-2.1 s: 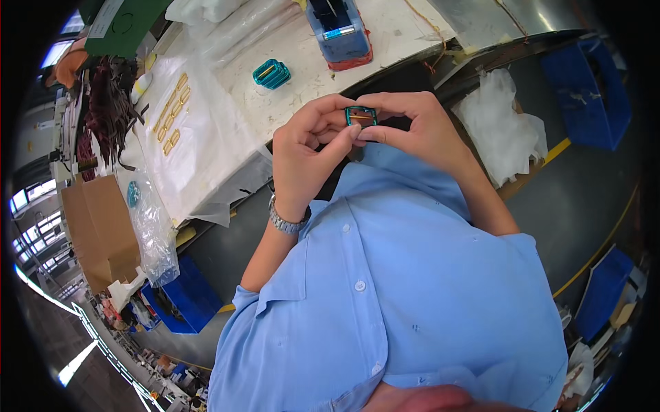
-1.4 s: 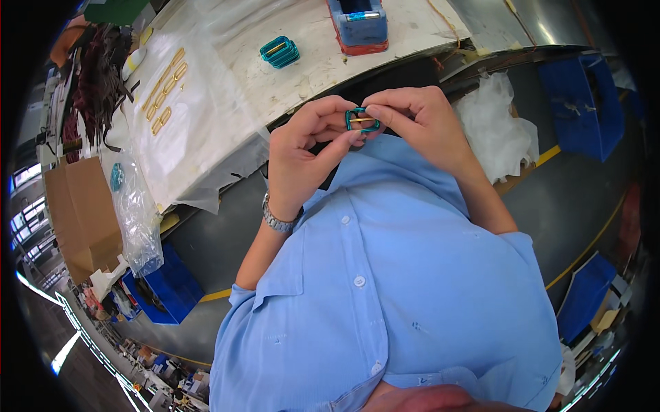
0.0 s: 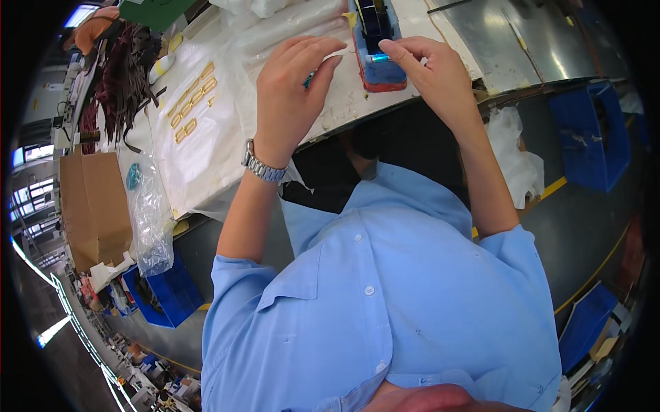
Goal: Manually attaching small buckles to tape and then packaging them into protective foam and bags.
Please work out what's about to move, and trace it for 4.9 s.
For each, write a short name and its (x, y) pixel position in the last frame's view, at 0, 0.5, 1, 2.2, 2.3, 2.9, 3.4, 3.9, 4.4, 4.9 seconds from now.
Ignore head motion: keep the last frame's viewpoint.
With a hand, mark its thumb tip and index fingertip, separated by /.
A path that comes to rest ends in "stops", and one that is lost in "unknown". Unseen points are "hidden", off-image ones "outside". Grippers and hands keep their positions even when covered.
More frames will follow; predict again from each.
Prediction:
gold rectangular buckle: (190, 127) (190, 127) (190, 127) (384, 150) (384, 150) (383, 144) (382, 137) (390, 141) (390, 132) (388, 126)
blue transparent tape strip: (378, 56) (391, 96) (396, 100) (385, 108) (385, 108) (385, 104) (385, 102) (386, 103) (385, 94) (384, 91)
left hand: (335, 59)/(340, 44) (374, 24)/(375, 3) (255, 49)/(253, 40) (381, 145)/(380, 151) (381, 145)/(380, 151) (385, 136)/(382, 144) (389, 134)/(386, 141) (385, 136)/(391, 136) (381, 131)/(394, 137) (377, 128)/(389, 132)
right hand: (386, 48)/(393, 53) (395, 122)/(397, 124) (404, 149)/(402, 154) (393, 155)/(386, 151) (393, 155)/(386, 151) (393, 159)/(383, 146) (389, 151)/(380, 144) (402, 147)/(384, 150) (394, 153)/(393, 135) (387, 139)/(382, 112)

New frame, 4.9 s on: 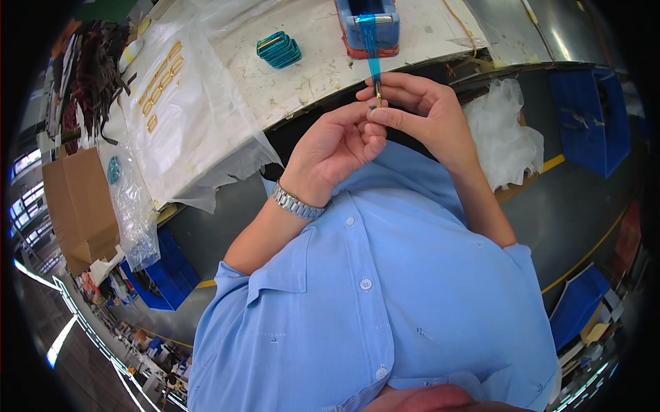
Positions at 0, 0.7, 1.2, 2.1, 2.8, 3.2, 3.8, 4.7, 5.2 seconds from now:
gold rectangular buckle: (377, 97) (375, 86) (369, 71) (359, 52) (380, 109) (348, 125) (289, 81) (282, 88) (282, 88)
blue transparent tape strip: (372, 57) (374, 54) (370, 38) (367, 26) (369, 18) (369, 18) (371, 15) (391, 67) (381, 76)
left hand: (365, 99)/(378, 103) (367, 102)/(371, 92) (371, 65)/(372, 76) (355, 45)/(347, 56) (374, 124)/(373, 94) (332, 139)/(332, 112) (293, 71)/(291, 52) (224, 6)/outside (150, 124)/(148, 121)
right hand: (376, 112)/(369, 81) (377, 96)/(368, 85) (379, 92)/(366, 83) (362, 70)/(359, 42) (402, 96)/(383, 95) (354, 114)/(347, 118) (374, 3)/(383, 8) (396, 117)/(397, 119) (392, 123)/(383, 121)

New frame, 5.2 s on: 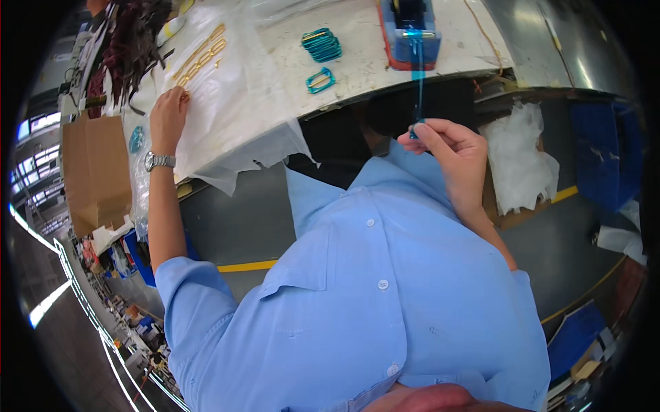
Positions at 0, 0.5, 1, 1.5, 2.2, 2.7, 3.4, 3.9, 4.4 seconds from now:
gold rectangular buckle: (184, 96) (173, 97) (397, 138) (410, 131) (411, 129) (413, 128) (416, 130) (416, 118) (411, 111)
blue transparent tape strip: (418, 82) (417, 86) (413, 88) (415, 87) (414, 81) (415, 81) (415, 80) (417, 73) (415, 67)
left hand: (184, 97)/(182, 94) (175, 92)/(173, 91) (388, 138)/(389, 140) (407, 132)/(406, 138) (415, 131)/(409, 140) (413, 132)/(408, 141) (408, 120)/(416, 121) (404, 112)/(415, 121) (401, 111)/(410, 117)
right hand: (423, 128)/(414, 125) (419, 138)/(413, 130) (414, 145)/(407, 135) (416, 150)/(409, 133) (412, 151)/(411, 128) (410, 149)/(405, 128) (422, 145)/(405, 136) (419, 138)/(409, 134) (410, 129)/(410, 95)

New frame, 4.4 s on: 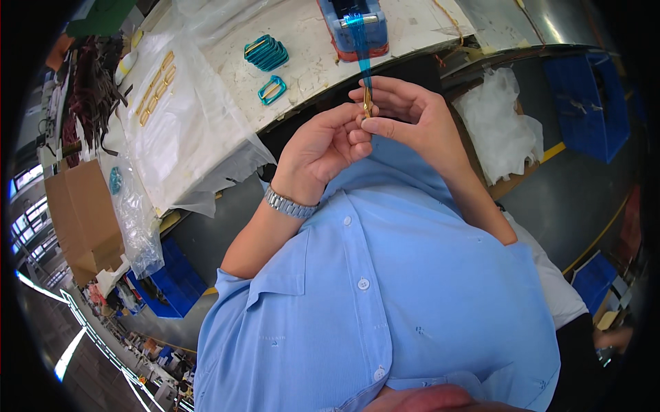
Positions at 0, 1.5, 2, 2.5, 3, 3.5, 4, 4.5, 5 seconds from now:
gold rectangular buckle: (367, 102) (357, 74) (358, 68) (353, 52) (356, 46) (360, 100) (322, 126) (275, 84) (276, 86)
blue transparent tape strip: (363, 56) (355, 39) (357, 34) (353, 28) (352, 24) stops
left hand: (358, 104)/(369, 108) (357, 65)/(355, 84) (359, 57)/(349, 78) (343, 62)/(340, 47) (350, 63)/(354, 36) (361, 118)/(354, 85) (319, 139)/(310, 116) (276, 98)/(263, 81) (274, 100)/(260, 83)
right hand: (369, 122)/(363, 85) (369, 99)/(355, 88) (359, 90)/(355, 49) (354, 65)/(348, 50) (352, 53)/(346, 47) (377, 106)/(361, 91) (334, 117)/(329, 119) (343, 130)/(335, 128) (326, 150)/(319, 148)

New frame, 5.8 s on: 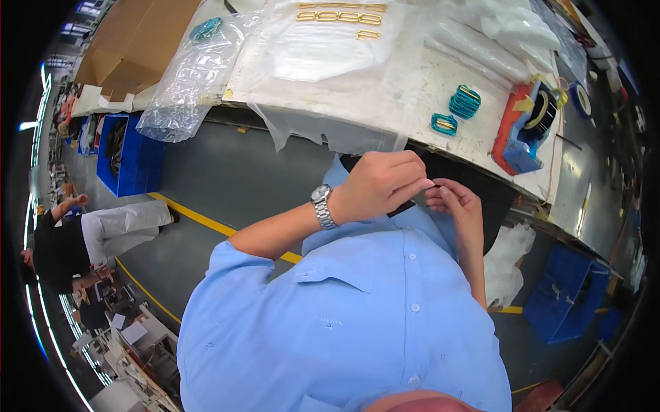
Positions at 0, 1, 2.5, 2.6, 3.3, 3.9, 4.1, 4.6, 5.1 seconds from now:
gold rectangular buckle: (368, 35) (361, 35) hidden hidden (523, 147) (523, 151) (518, 166) (475, 203) (469, 204)
blue transparent tape strip: (531, 151) (531, 151) (512, 178) (509, 176) (501, 176) (491, 176) (494, 174) (493, 175) (496, 171)
left hand: (423, 184)/(417, 181) (351, 33)/(358, 33) (498, 164)/(501, 159) (498, 162)/(501, 156) (523, 138)/(520, 142) (528, 145)/(525, 144) (515, 150)/(514, 147) (472, 197)/(463, 199) (472, 199)/(461, 200)
right hand: (442, 190)/(433, 183) (546, 200)/(547, 186) (493, 202)/(488, 205) (483, 208)/(479, 212) (474, 206)/(467, 211) (461, 205)/(454, 208) (462, 206)/(455, 208) (459, 210)/(454, 202) (460, 212)/(453, 198)

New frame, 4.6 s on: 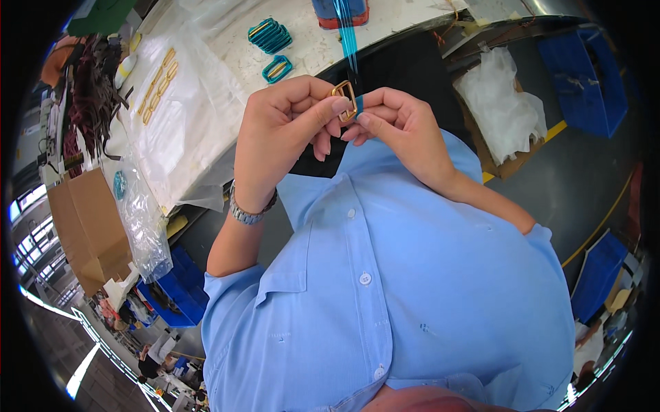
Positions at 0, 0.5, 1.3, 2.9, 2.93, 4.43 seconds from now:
gold rectangular buckle: (344, 102) (352, 104) (352, 100) (356, 81) (356, 81) (346, 53)
blue transparent tape strip: (351, 54) (348, 47) (346, 44) (349, 34) (349, 34) (341, 17)
left hand: (341, 99)/(342, 107) (351, 97)/(349, 107) (355, 92)/(352, 104) (342, 80)/(355, 87) (343, 79)/(355, 87) (346, 47)/(346, 64)
right hand: (361, 115)/(352, 112) (363, 116)/(348, 110) (354, 115)/(344, 109) (351, 97)/(342, 67) (351, 96)/(341, 68) (354, 77)/(336, 71)

